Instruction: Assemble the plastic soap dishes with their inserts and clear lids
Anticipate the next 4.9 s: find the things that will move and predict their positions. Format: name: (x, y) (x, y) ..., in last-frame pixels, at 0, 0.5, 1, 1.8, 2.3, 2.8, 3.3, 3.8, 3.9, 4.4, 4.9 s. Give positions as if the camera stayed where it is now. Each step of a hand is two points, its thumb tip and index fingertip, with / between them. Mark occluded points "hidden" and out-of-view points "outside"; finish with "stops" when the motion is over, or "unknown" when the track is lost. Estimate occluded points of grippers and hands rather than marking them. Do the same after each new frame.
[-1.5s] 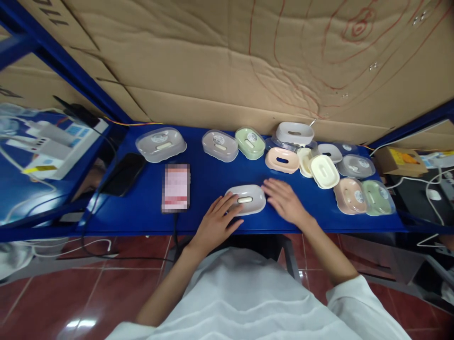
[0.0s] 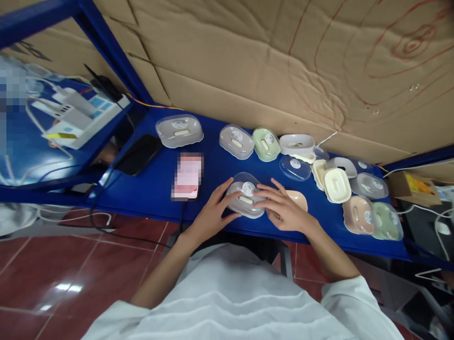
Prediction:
grey soap dish: (179, 130) (179, 130) (179, 130) (179, 130) (179, 130) (179, 130) (179, 130) (179, 130) (179, 130) (179, 130) (192, 129)
grey soap dish: (246, 201) (244, 199) (244, 198) (238, 168) stops
peach oval soap dish: (295, 201) (295, 201) (295, 201) (254, 202) (255, 192) (267, 200) (254, 204) (255, 204) (255, 204) (251, 204) (262, 149)
cream soap dish insert: (306, 157) (306, 157) (306, 157) (301, 157) (282, 190) (268, 201) hidden hidden hidden hidden hidden
clear lid with sticker: (246, 189) (244, 195) (244, 193) (238, 165) stops
clear lid with sticker: (295, 167) (295, 167) (295, 167) (295, 167) (295, 167) (295, 167) (290, 173) (277, 182) (262, 194) (251, 202) (264, 146)
left hand: (239, 214)/(242, 193) (235, 212)/(237, 202) (236, 208)/(241, 199) (242, 216)/(248, 210) (241, 209)/(248, 204) (257, 219)/(266, 212) (243, 218)/(247, 209) (246, 217)/(247, 188) (247, 217)/(246, 188) (246, 219)/(245, 191) (195, 135)/(189, 127)
right hand: (267, 210)/(251, 208) (248, 220)/(242, 202) (249, 220)/(245, 200) (302, 164)/(301, 156) (279, 206)/(276, 199) (274, 218)/(271, 203) (292, 189)/(295, 176) (279, 198)/(280, 181) (270, 211)/(267, 192) (256, 221)/(251, 205) (262, 167)/(264, 147)

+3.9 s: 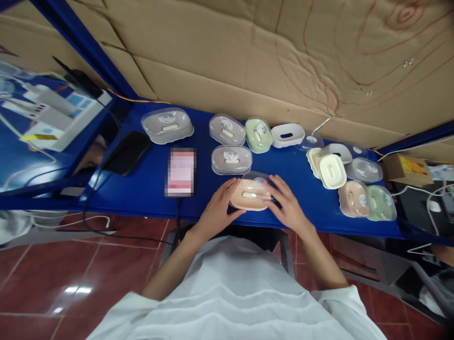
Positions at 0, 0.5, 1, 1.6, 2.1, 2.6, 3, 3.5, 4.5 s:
grey soap dish: (167, 125) (167, 125) (180, 123) (197, 121) stops
peach oval soap dish: (250, 195) (247, 195) (254, 138) (250, 128) stops
grey soap dish: (288, 135) (288, 135) (288, 135) (284, 162) (259, 192) (264, 192) (260, 193) (257, 200) (253, 203)
cream soap dish insert: (333, 171) (333, 171) (333, 171) (333, 171) (314, 174) (264, 193) hidden hidden hidden
clear lid with sticker: (257, 184) (247, 192) (255, 134) (250, 123) stops
clear lid with sticker: (311, 142) (311, 142) (311, 142) (311, 142) (311, 142) (311, 142) (306, 141) (268, 187) (255, 200)
left hand: (244, 209)/(241, 179) (243, 210)/(240, 182) (183, 128)/(176, 120) (245, 207)/(253, 193) (245, 206)/(250, 200) (255, 209)/(259, 203) (249, 209)/(254, 203) (245, 214)/(249, 196) (246, 217)/(250, 191)
right hand: (266, 201)/(263, 181) (253, 211)/(246, 196) (256, 157)/(256, 136) (279, 174)/(275, 167) (314, 187)/(310, 182) (269, 213)/(264, 199) (304, 151)/(313, 136) (277, 209)/(273, 191) (260, 217)/(250, 208)

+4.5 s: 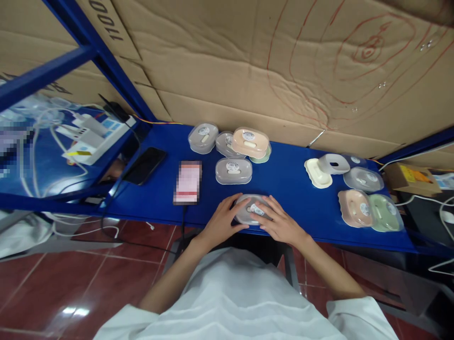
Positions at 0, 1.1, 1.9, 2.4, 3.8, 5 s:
grey soap dish: (253, 210) (252, 209) (207, 146) (207, 129) stops
grey soap dish: (334, 163) (334, 163) (334, 163) (334, 163) (260, 199) (257, 203)
cream soap dish insert: (318, 173) (318, 173) (315, 171) (271, 188) (260, 200) hidden
clear lid with sticker: (254, 207) (253, 206) (207, 140) (208, 124) stops
clear lid with sticker: (355, 161) (355, 161) (355, 161) (355, 161) (353, 160) (259, 202)
left hand: (247, 225)/(250, 199) (248, 226)/(249, 197) (211, 169)/(189, 140) (221, 162)/(217, 143) (248, 211)/(254, 205) (249, 214)/(251, 190)
right hand: (261, 225)/(250, 216) (259, 226)/(249, 215) (307, 192)/(319, 176) (316, 184)/(315, 170) (324, 151)/(340, 153) (259, 222)/(255, 205)

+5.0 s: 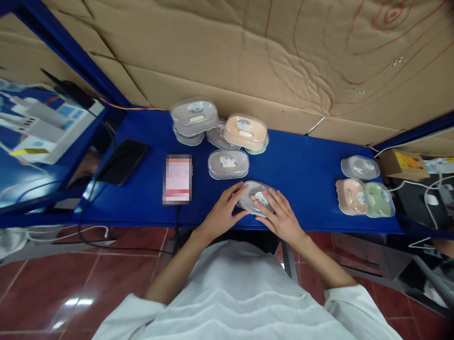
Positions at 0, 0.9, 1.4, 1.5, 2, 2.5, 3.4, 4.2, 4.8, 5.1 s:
grey soap dish: (228, 164) (228, 164) (228, 164) (228, 164) (228, 164) (232, 164) (237, 180) (242, 183) (239, 184) (236, 184)
peach oval soap dish: (245, 131) (245, 131) (245, 131) (245, 131) (245, 131) (245, 133) (263, 156) (266, 164) (261, 153) (283, 161)
grey soap dish: (255, 198) (296, 148) stops
clear lid with sticker: (245, 127) (245, 127) (245, 127) (245, 127) (245, 127) (245, 130) (267, 134) (267, 134) hidden hidden
clear lid with sticker: (258, 196) (294, 146) (294, 146) (294, 146) (294, 146) (294, 146) (294, 146) (294, 146) hidden hidden
left hand: (247, 211)/(248, 186) (238, 208)/(242, 202) (238, 208)/(242, 202) (239, 209)/(242, 202) (236, 212)/(239, 198) (233, 177)/(236, 162) (235, 195)/(236, 186) (237, 196)/(235, 193) (237, 206)/(238, 197) (234, 186)/(234, 180)
right hand: (258, 218)/(254, 202) (302, 189)/(301, 178) (302, 189)/(300, 179) (302, 188)/(300, 179) (302, 189)/(300, 179) (255, 156)/(262, 131) (264, 153)/(268, 140) (263, 178)/(259, 164) (265, 146)/(263, 136) (258, 147)/(254, 129)

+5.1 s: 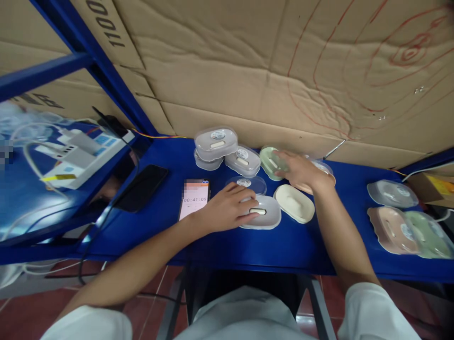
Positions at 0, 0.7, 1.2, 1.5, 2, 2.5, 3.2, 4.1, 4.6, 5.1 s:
grey soap dish: (243, 161) (250, 164) (244, 168) (245, 171) (261, 188) stops
grey soap dish: (209, 161) (209, 161) (209, 161) (209, 161) (209, 161) (209, 161) (209, 161) (213, 160) (214, 159) (218, 152)
green oval soap dish: (272, 161) (272, 161) (272, 161) (272, 161) (272, 161) (272, 161) hidden (282, 159) (296, 153) (297, 168)
grey soap dish: (259, 212) (260, 226) stops
grey soap dish: (216, 144) (216, 144) (219, 144) (234, 151) (233, 173) (233, 168) (255, 164) stops
clear lid with sticker: (217, 137) (217, 137) (219, 136) (234, 144) (233, 163) hidden hidden hidden hidden hidden
left hand: (257, 215)/(257, 207) (236, 175)/(236, 160) (221, 156)/(212, 138) (229, 162)/(223, 147) (235, 167)/(229, 154) (234, 181)/(231, 171) (242, 177)/(243, 171) (211, 152)/(204, 145) (218, 172)/(215, 159) (215, 157)/(214, 158)
right hand: (278, 170)/(273, 153) (257, 169)/(253, 156) (246, 180)/(243, 172) (251, 168)/(246, 166) (259, 162)/(261, 156) unknown

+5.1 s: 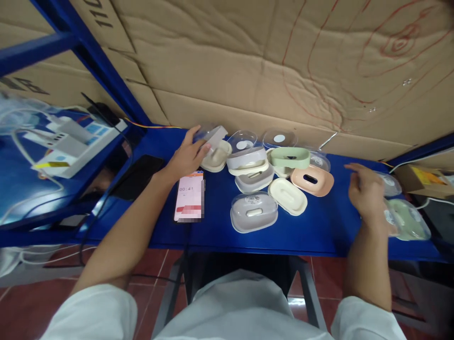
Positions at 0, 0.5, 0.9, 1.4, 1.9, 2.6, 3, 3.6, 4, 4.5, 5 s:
grey soap dish: (212, 142) (224, 140) (219, 140) (221, 141) stops
peach bear-shaped soap dish: (390, 219) (349, 195) (335, 187) (335, 186) (332, 185) (347, 191) stops
grey soap dish: (390, 185) (390, 185) (390, 185) (390, 185) (390, 185) (390, 185) (390, 185) (389, 185) (367, 177) (353, 169) (361, 172)
clear lid with sticker: hidden (317, 158) (317, 158) (317, 158) (317, 158) (313, 154) (311, 151) (311, 147) (311, 147) (311, 147) hidden
clear lid with sticker: hidden (361, 192) (346, 166) stops
left hand: (210, 147)/(209, 149) (216, 154)/(220, 144) (212, 153)/(214, 140) (215, 151)/(210, 129) (213, 152)/(207, 130) (216, 155)/(213, 135) (215, 155)/(212, 135) (207, 146)/(206, 134) (197, 144)/(199, 135) (203, 152)/(205, 142) (201, 152)/(205, 141)
right hand: (353, 175)/(343, 166) (347, 198)/(346, 183) (334, 192)/(331, 185) (335, 198)/(332, 189) (333, 186)/(335, 177) (318, 164)/(315, 161) (308, 168)/(306, 162) (351, 171)/(362, 165) (358, 173)/(369, 168) (355, 165)/(354, 152) (350, 174)/(354, 173)

